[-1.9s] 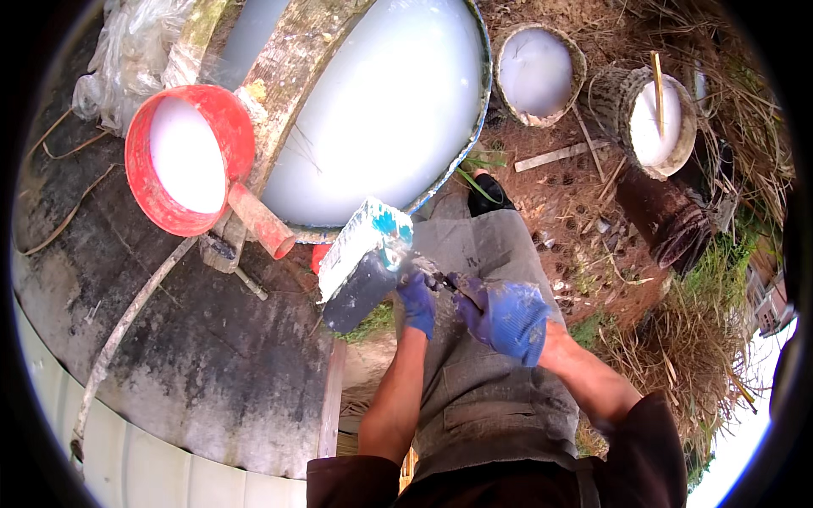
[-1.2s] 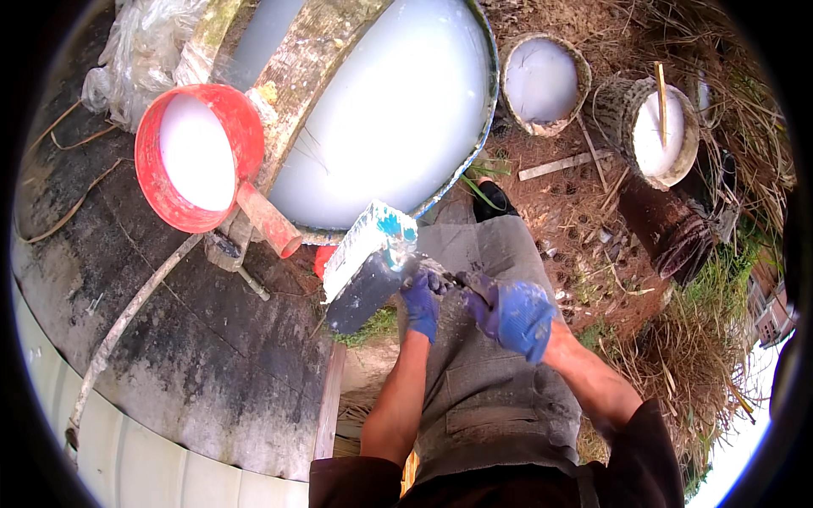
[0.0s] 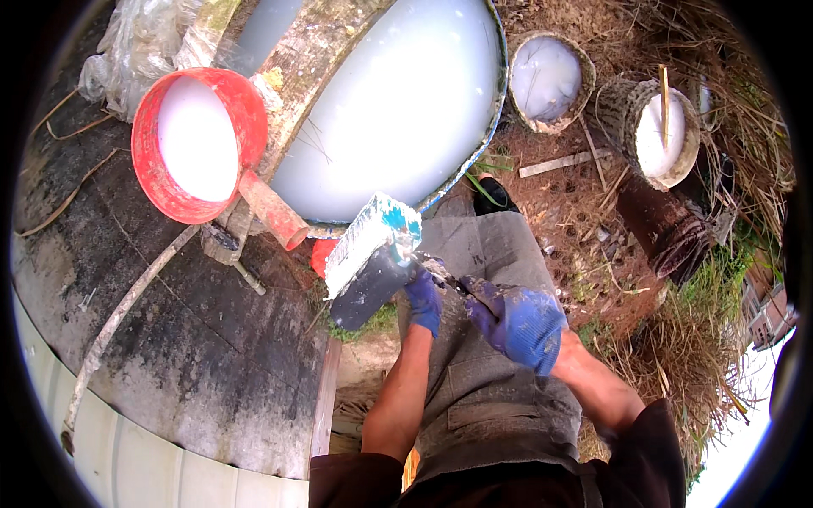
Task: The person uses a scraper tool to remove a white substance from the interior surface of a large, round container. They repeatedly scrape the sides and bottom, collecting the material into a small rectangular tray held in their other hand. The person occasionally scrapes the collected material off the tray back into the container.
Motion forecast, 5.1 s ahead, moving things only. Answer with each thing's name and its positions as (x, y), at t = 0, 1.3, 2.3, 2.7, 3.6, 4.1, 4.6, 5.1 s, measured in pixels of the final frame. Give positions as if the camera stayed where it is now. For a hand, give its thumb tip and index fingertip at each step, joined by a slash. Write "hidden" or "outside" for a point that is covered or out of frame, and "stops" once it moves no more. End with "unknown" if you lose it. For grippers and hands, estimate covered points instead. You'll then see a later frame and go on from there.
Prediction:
metal scraper with dark handle: (455, 283) (436, 277) (433, 269) (440, 245) (408, 271) (437, 285) (427, 274) (404, 264)
left hand: (422, 262)/(421, 262) (415, 261)/(419, 257) (424, 262)/(420, 262) (427, 255)/(428, 249) (416, 257)/(417, 255) (418, 258)/(421, 259) (399, 274)/(396, 265) (409, 263)/(418, 257)
right hand: (473, 307)/(471, 289) (463, 311)/(453, 276) (460, 298)/(447, 270) (460, 272)/(452, 248) (434, 297)/(438, 286) (464, 314)/(459, 294) (461, 301)/(443, 273) (435, 285)/(431, 268)

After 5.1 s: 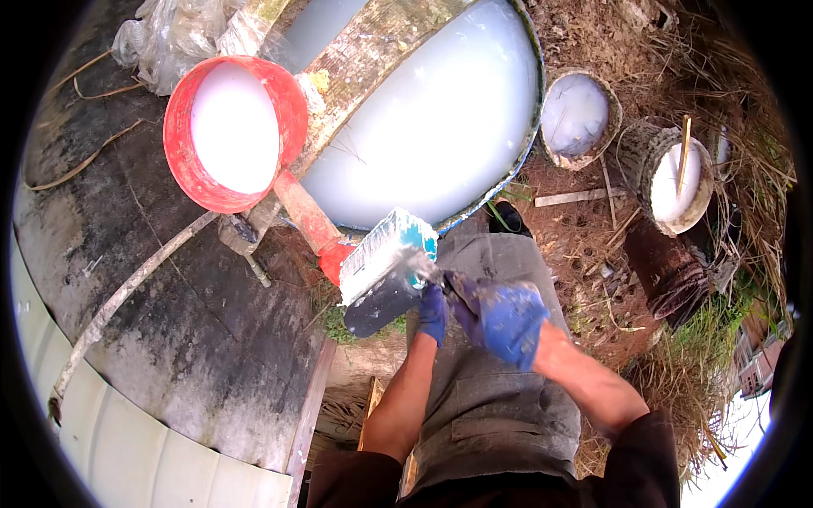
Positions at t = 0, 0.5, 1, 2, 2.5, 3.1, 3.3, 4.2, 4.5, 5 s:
teal glue applicator with black roller: (386, 271) (387, 269) (393, 273) (413, 272) (402, 268) (377, 269) (377, 269) (373, 268) (368, 267) (395, 277)
metal scraper with dark handle: (440, 277) (443, 242) (455, 247) (416, 219) (463, 263) (447, 254) (440, 265) (455, 267) (490, 287) (462, 275)
left hand: (430, 276)/(440, 272) (438, 270)/(443, 274) (438, 273)/(444, 271) (445, 270)/(447, 268) (440, 269)/(443, 268) (438, 272)/(437, 267) (430, 270)/(432, 268) (429, 280)/(434, 278) (424, 296)/(437, 315) (426, 301)/(447, 309)
right hand: (465, 301)/(462, 285) (460, 265)/(465, 261) (469, 267)/(472, 255) (432, 234)/(447, 226) (476, 277)/(470, 259) (464, 278)/(458, 257) (455, 281)/(449, 259) (474, 288)/(470, 267) (515, 319)/(506, 286) (491, 303)/(477, 270)

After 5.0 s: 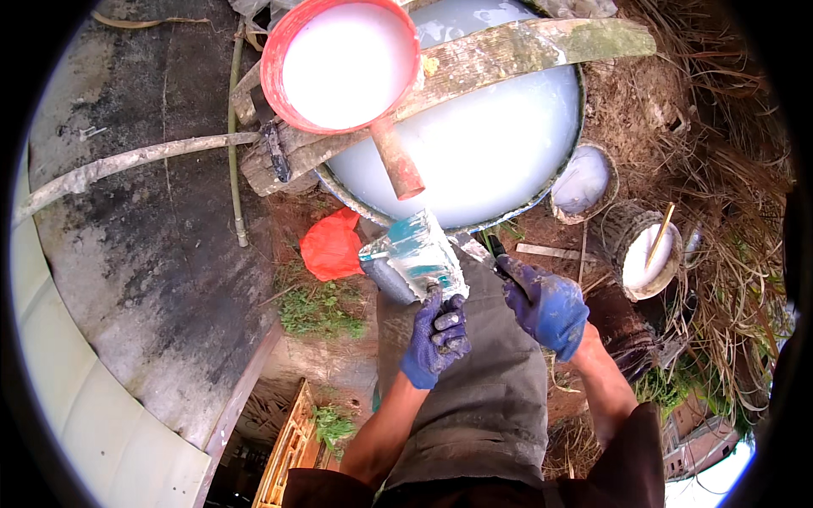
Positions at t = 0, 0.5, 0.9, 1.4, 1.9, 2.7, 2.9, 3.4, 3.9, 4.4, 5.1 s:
teal glue applicator with black roller: (413, 258) (417, 255) (424, 259) (423, 258) (427, 261) (426, 261) (429, 260) (426, 261) (428, 261) (423, 259) (468, 276)
metal scraper with dark handle: (492, 263) (445, 278) (453, 276) (462, 268) (465, 243) (440, 254) (449, 248) (441, 254) (431, 256) (452, 225) (580, 322)
left hand: (434, 289)/(456, 297) (433, 292)/(453, 308) (446, 294)/(464, 311) (447, 294)/(461, 310) (451, 295)/(465, 311) (451, 294)/(465, 310) (452, 296)/(467, 312) (451, 291)/(466, 309) (453, 293)/(470, 310) (447, 292)/(462, 309) (434, 327)/(422, 324)
right hand: (511, 291)/(506, 261) (452, 303)/(457, 283) (461, 296)/(467, 284) (473, 285)/(481, 277) (473, 254)/(480, 248) (447, 259)/(454, 250) (459, 272)/(469, 265) (450, 271)/(460, 265) (440, 271)/(444, 256) (461, 242)/(461, 228) (594, 360)/(594, 325)

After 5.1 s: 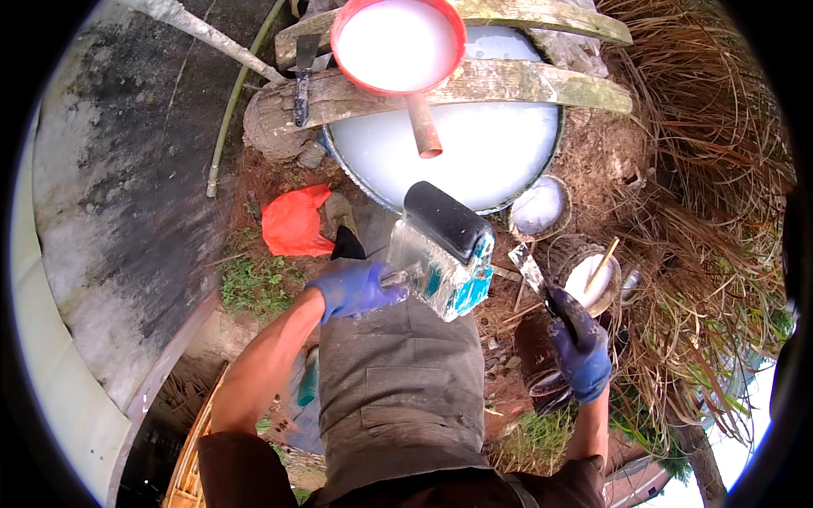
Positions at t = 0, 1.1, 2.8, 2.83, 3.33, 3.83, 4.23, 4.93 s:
teal glue applicator with black roller: (442, 250) (452, 219) (470, 236) stops
metal scraper with dark handle: (544, 291) (468, 243) (467, 273) (469, 272) (461, 257) (466, 261) (454, 240) (468, 260)
left hand: (404, 293)/(389, 292) (431, 268)/(418, 263) (442, 281)/(433, 275) (442, 280)/(433, 274) (444, 281)/(435, 274) stops
right hand: (556, 325)/(556, 294) (487, 265)/(488, 251) (483, 301)/(473, 277) (485, 300)/(475, 276) (473, 276)/(478, 272) (478, 286)/(482, 279) (470, 256)/(473, 251) (482, 280)/(483, 269)

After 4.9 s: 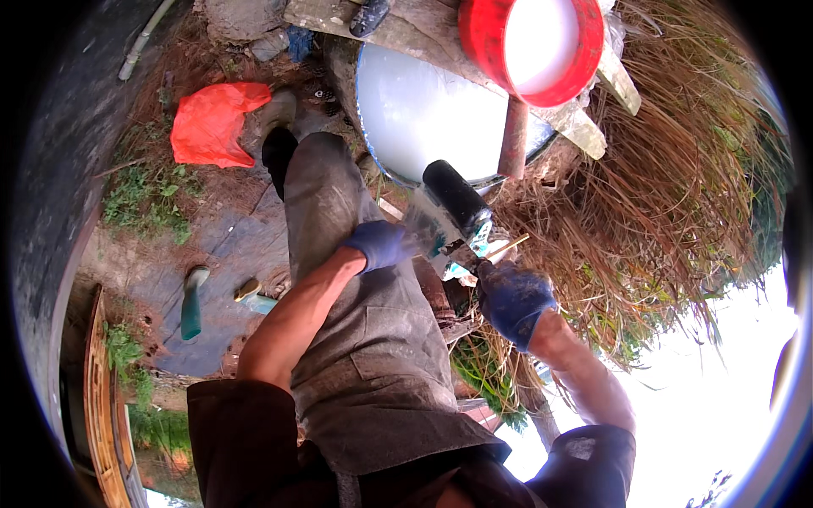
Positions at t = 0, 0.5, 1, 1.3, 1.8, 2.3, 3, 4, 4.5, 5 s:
teal glue applicator with black roller: (448, 217) (437, 227) (447, 219) (449, 211) (450, 218) (450, 219) (453, 215) (453, 219) (455, 218) (456, 202)
metal scraper with dark handle: (478, 267) (461, 279) (471, 268) (449, 259) (473, 255) (477, 250) (459, 236) (458, 244) (455, 233) (431, 214)
right hand: (492, 292)/(488, 279) (474, 302)/(471, 292) (474, 290)/(475, 278) (463, 284)/(461, 267) (484, 279)/(483, 271) (485, 269)/(487, 260) (466, 255)/(469, 253) (462, 263)/(465, 258) (458, 253)/(461, 249) (437, 233)/(439, 230)

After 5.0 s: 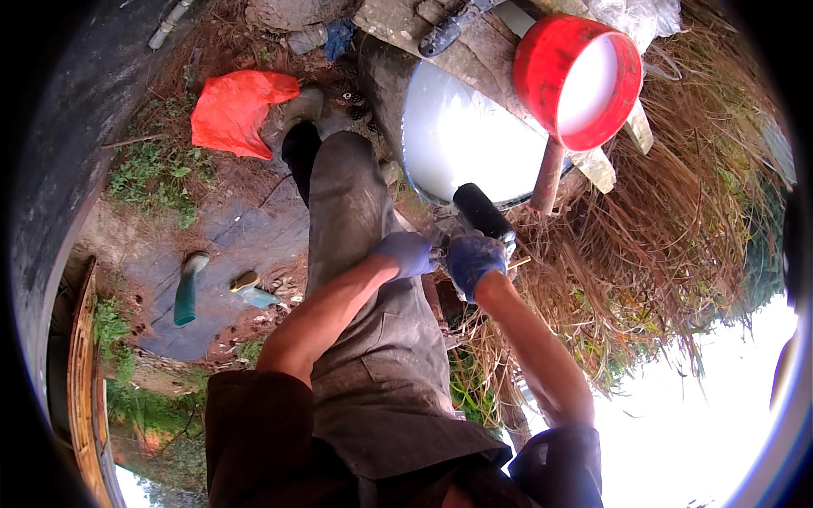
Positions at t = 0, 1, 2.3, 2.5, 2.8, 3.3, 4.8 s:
teal glue applicator with black roller: (475, 222) (480, 235) (410, 177) (405, 153) (425, 156) (437, 160) (429, 167)
metal scraper with dark handle: (455, 232) (510, 233) (437, 267) (429, 251) (422, 228) (416, 182) (417, 200)
left hand: (438, 263)/(421, 256) (448, 257)/(436, 256) (386, 219)/(360, 204) (375, 205)/(351, 171) (410, 189)/(380, 163) (409, 189)/(395, 167) (415, 194)/(398, 174)
right hand: (459, 251)/(459, 248) (510, 247)/(510, 227) (442, 290)/(448, 269) (430, 275)/(438, 253) (421, 254)/(430, 232) (407, 218)/(419, 193) (420, 216)/(425, 192)

